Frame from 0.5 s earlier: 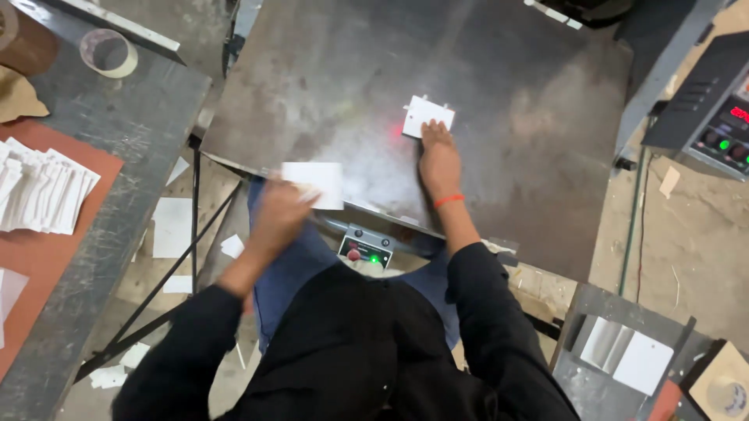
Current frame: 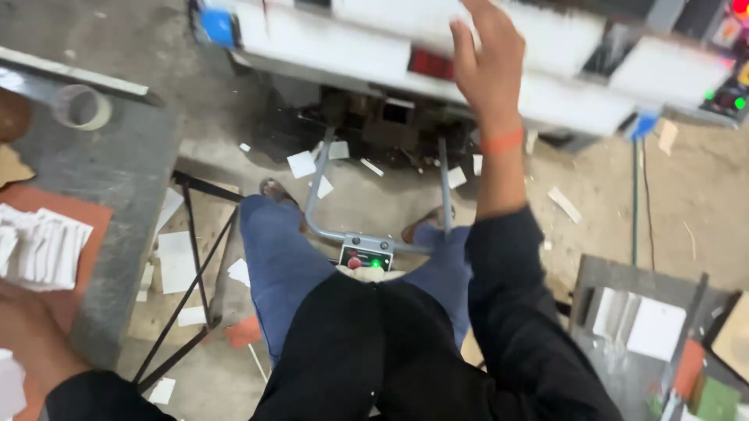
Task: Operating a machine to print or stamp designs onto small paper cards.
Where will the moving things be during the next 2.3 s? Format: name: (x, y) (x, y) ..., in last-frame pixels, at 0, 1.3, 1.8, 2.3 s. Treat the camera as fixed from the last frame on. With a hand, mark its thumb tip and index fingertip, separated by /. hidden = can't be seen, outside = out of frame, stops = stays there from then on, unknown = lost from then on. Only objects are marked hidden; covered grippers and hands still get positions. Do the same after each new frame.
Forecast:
small stack of white cards: (646, 325) (673, 321) (690, 333) (698, 336)
left hand: (6, 290)/(12, 291) (364, 234)/(347, 239) (343, 225)/(355, 212) (404, 164)/(406, 148)
right hand: (456, 21)/(461, 0) (651, 308)/(662, 323) (640, 308)/(670, 318) (635, 308)/(673, 318)

